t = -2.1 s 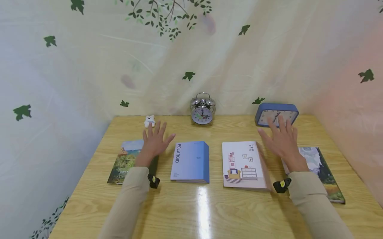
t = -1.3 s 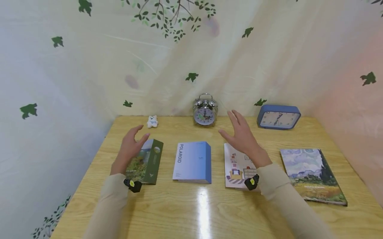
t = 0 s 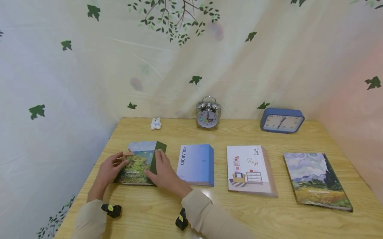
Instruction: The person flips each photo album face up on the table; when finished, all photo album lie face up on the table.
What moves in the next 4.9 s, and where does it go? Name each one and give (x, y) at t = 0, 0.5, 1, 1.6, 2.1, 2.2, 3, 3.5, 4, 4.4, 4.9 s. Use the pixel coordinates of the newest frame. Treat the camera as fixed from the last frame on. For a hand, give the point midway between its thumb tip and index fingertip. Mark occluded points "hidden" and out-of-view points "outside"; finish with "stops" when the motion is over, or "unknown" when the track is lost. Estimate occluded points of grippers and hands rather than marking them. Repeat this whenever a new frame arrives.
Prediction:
green album with seaside painting cover: (141, 163) (142, 162) (143, 162) (147, 159) (150, 155) (151, 155) (146, 154) (141, 156) (139, 160) (139, 162) (137, 163)
left hand: (126, 156) (130, 157) (134, 158) (144, 156) (147, 151) (148, 150) (139, 145) (134, 143) (130, 149) (128, 153) (126, 154)
right hand: (152, 159) (152, 164) (151, 162) (152, 156) (159, 147) (160, 146) (151, 144) (147, 152) (148, 162) (147, 166) (147, 168)

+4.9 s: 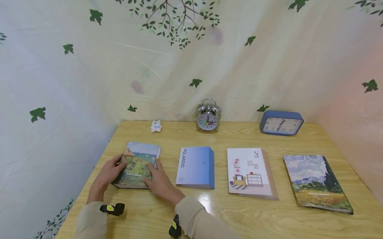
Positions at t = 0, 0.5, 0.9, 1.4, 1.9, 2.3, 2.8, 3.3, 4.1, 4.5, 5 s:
blue Polaroid album: (196, 167) (196, 167) (196, 167) (196, 167) (196, 167) (196, 167) (196, 167) (196, 166) (199, 163) stops
left hand: (126, 157) (123, 155) (123, 147) (144, 145) (168, 154) (179, 161) (185, 162) (185, 162) (195, 160) (196, 158) (192, 152)
right hand: (147, 170) (149, 166) (156, 155) (181, 146) (202, 151) (206, 159) (206, 160) (207, 159) (208, 153) (209, 151) (203, 147)

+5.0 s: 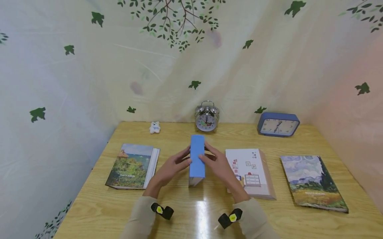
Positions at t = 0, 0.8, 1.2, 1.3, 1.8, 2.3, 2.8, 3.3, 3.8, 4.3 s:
blue Polaroid album: (197, 160) (184, 160) (182, 161) (181, 161) (177, 163) (177, 164) (177, 167) stops
left hand: (191, 153) (179, 148) (177, 148) (176, 148) (171, 149) (168, 154) (166, 157) (164, 158) (162, 155) (166, 150)
right hand: (202, 148) (187, 147) (185, 147) (184, 148) (182, 158) (184, 162) (182, 165) unknown

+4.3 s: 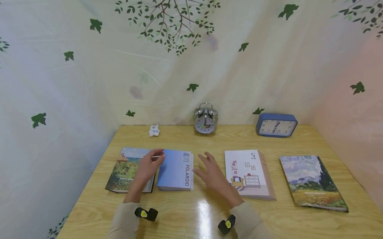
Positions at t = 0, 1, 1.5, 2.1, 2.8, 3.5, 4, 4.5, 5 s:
white and pink illustrated album: (249, 175) (249, 175) (249, 175) (250, 173) (252, 169) (252, 166) (235, 165) (226, 167) (228, 169)
left hand: (165, 153) (207, 162) (225, 174) (233, 176) (244, 172) (243, 157) (230, 153) (219, 157) (214, 163)
right hand: (197, 161) (245, 158) (258, 166) (262, 166) (263, 159) (259, 154) (242, 155) (234, 166) (233, 167)

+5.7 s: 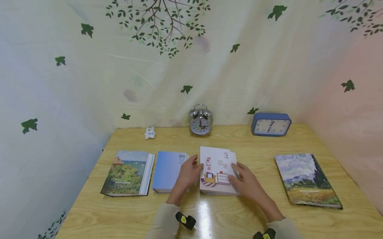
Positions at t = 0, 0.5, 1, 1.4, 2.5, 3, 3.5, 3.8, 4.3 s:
green album with wheat field painting cover: (307, 180) (307, 180) (307, 180) (307, 180) (310, 176) (307, 171) (299, 167) (289, 167) hidden
left hand: (201, 159) (222, 154) (253, 167) (276, 179) (294, 188) (298, 181) (298, 167) (286, 160) unknown
right hand: (231, 169) (267, 164) (319, 169) (330, 176) (332, 173) (327, 167) (312, 164) (299, 166) unknown

